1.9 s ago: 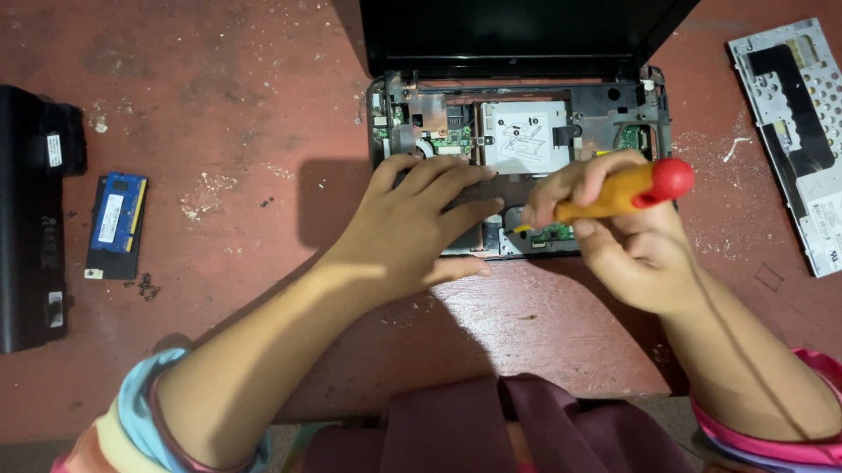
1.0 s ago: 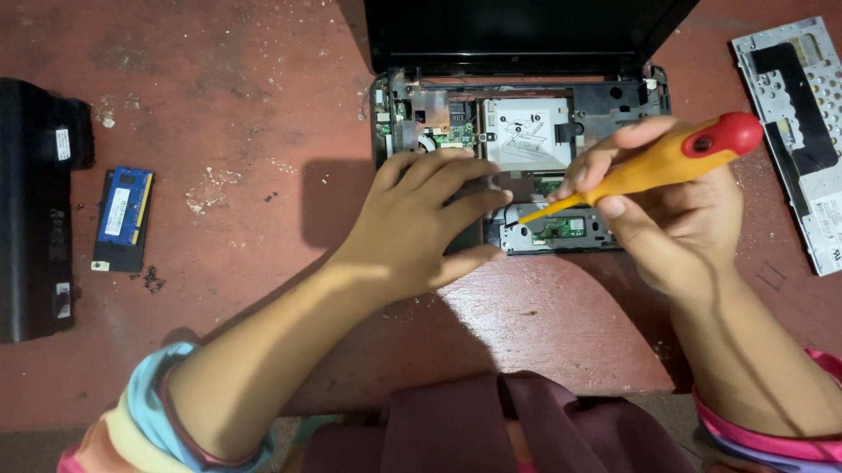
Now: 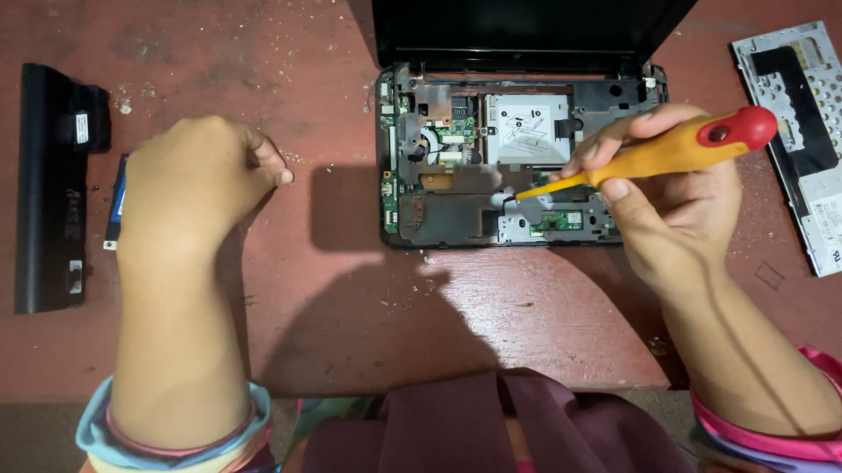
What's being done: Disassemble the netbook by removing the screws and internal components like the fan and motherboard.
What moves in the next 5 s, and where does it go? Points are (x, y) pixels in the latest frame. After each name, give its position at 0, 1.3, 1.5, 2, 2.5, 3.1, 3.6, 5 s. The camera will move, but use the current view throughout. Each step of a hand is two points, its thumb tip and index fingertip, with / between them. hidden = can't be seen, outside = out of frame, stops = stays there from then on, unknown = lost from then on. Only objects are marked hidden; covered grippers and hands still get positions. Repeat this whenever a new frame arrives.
yellow screwdriver with red cap: (651, 158) (735, 149) (729, 147) (734, 142) (714, 141) (712, 141) (707, 137) (698, 135)
silver metal touchpad bracket: (555, 223) (555, 223) (555, 223) (555, 223) (556, 225) (513, 165) (251, 167) (257, 174)
left hand: (259, 177)/(281, 188) (484, 264)/(483, 233) (483, 263)/(485, 232) (481, 264)/(492, 231) (490, 267)/(494, 227) (470, 199)/(467, 208) (261, 206)/(235, 189) (269, 226)/(249, 201)
right hand: (608, 178)/(639, 136) (720, 154)/(754, 111) (718, 157)/(748, 108) (719, 148)/(747, 107) (709, 149)/(717, 112) (705, 143)/(723, 106) (702, 137)/(720, 107) (698, 134)/(711, 106)

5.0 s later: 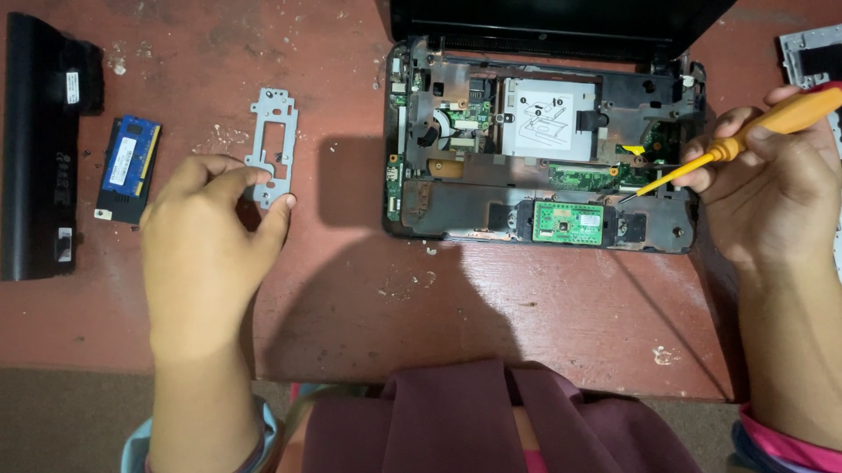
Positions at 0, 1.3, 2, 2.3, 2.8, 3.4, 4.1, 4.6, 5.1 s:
yellow screwdriver with red cap: (750, 135) (752, 134) (757, 140) (769, 145) (841, 104) (777, 123) hidden hidden hidden
silver metal touchpad bracket: (272, 147) (273, 136) (214, 176) (204, 178) (211, 157) stops
netbook top case frame with touchpad: (539, 172) (539, 172) (539, 172) (539, 172) (539, 172) (557, 169) hidden hidden hidden
black netbook: (545, 95) (545, 95) (545, 95) (545, 95) (545, 95) (561, 81) (550, 41) (554, 39) (551, 45)
left hand: (282, 203)/(262, 175) (284, 195)/(267, 154) (224, 238)/(202, 203) (210, 241)/(192, 203) (458, 178)/(402, 98) (465, 170)/(408, 83) (461, 134)/(425, 38) (465, 119)/(427, 24) (457, 37)/outside
right hand: (751, 134)/(770, 104) (752, 132)/(774, 100) (759, 141)/(776, 105) (763, 144)/(788, 110) outside (719, 122)/(759, 116) unknown

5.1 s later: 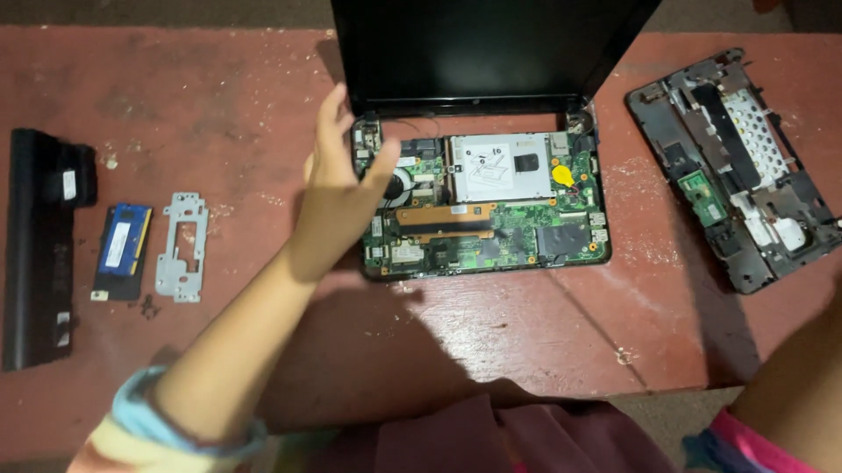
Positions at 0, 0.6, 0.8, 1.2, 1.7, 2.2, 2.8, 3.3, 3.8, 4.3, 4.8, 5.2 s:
yellow screwdriver with red cap: hidden (652, 131) (678, 130) (676, 156) (666, 151) (662, 141) (650, 149) (647, 149) (641, 154) (640, 152) (629, 156) (636, 153)
black netbook: (476, 142) (482, 158) (501, 177) (502, 173) (495, 175) (504, 179) stops
left hand: (396, 145)/(340, 88) (414, 173)/(374, 110) (418, 200)/(403, 138) (434, 210)/(408, 138) (427, 220)/(413, 149) (444, 259)/(443, 227) (406, 280)/(422, 272) (414, 259)/(428, 251) (418, 282)/(427, 266) (414, 272)/(425, 259) (417, 193)/(432, 192) (364, 211)/(382, 193)

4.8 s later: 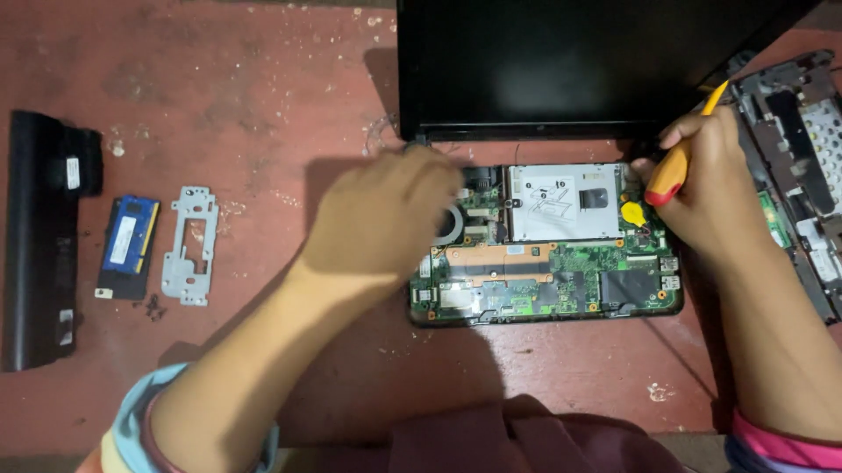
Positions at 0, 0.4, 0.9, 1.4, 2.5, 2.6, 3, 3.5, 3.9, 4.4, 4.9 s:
small green circuit board: (424, 282) (424, 282) (424, 282) hidden hidden hidden hidden (454, 277) (201, 134) (163, 155) (160, 169)
left hand: (440, 188)/(456, 187) (378, 200)/(400, 182) (419, 260)/(432, 243) (410, 294)/(422, 254) (426, 310)/(421, 241) (424, 307)/(421, 246) (427, 307)/(423, 238) (443, 320)/(466, 227) (215, 180)/(188, 105) (140, 197)/(174, 120) (406, 287)/(406, 279)
right hand: (643, 164)/(672, 140) (641, 159)/(680, 141) (641, 155)/(682, 139) (643, 155)/(685, 142) (641, 154)/(684, 139) (640, 154)/(684, 140) (641, 154)/(684, 140) (639, 154)/(680, 139) stops

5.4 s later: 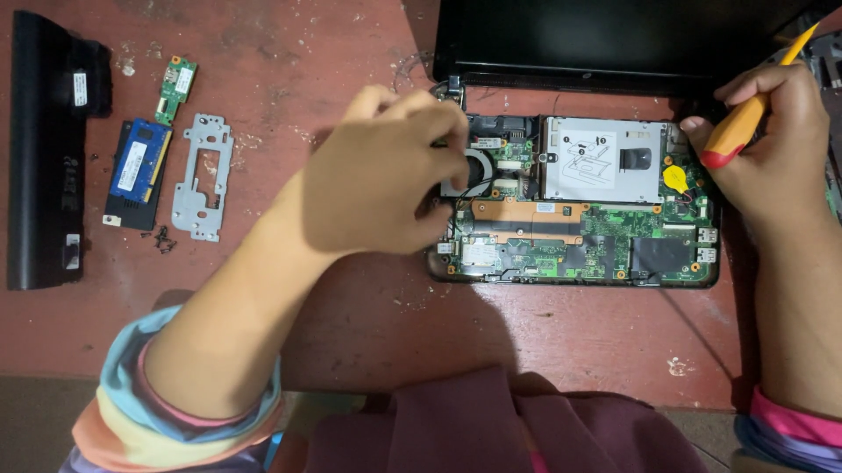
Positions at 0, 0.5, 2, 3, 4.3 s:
small silver metal clip: (445, 247) (446, 248) hidden (189, 88) (189, 88)
silver cooling fan: (474, 171) (474, 171) (474, 171) (474, 171) (491, 171)
left hand: (442, 201)/(453, 183) (433, 247)/(431, 224) (272, 65)/(250, 51) (481, 200)/(474, 194) (477, 206)/(471, 186)

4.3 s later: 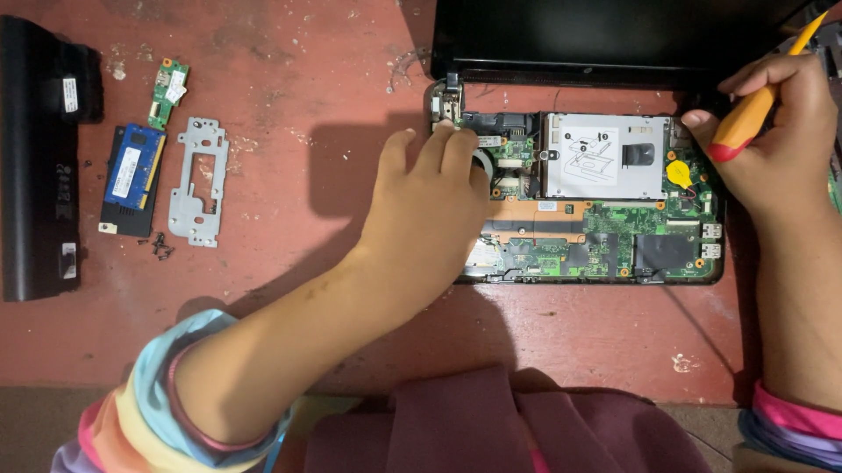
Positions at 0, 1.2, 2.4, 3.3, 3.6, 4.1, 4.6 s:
yellow screwdriver with red cap: (753, 112) (745, 110) (744, 116) (779, 123) (806, 142) (802, 131) (803, 47)
silver cooling fan: (482, 166) hidden (228, 87) stops
green motherboard with copper heatsink: (591, 222) (591, 222) (591, 222) (591, 222) (591, 222) (580, 217) (582, 206)
left hand: (469, 201)/(463, 181) (206, 57)/(188, 80) (480, 188)/(438, 150) (466, 158)/(456, 154) (431, 128)/(411, 131) (458, 150)/(460, 173) (436, 125)/(464, 146)
right hand: (684, 108)/(749, 88) (678, 107)/(743, 87) (678, 112)/(740, 98) (718, 105)/(772, 84) (765, 79)/(764, 80) (778, 83)/(763, 80) (818, 83)/(778, 97)

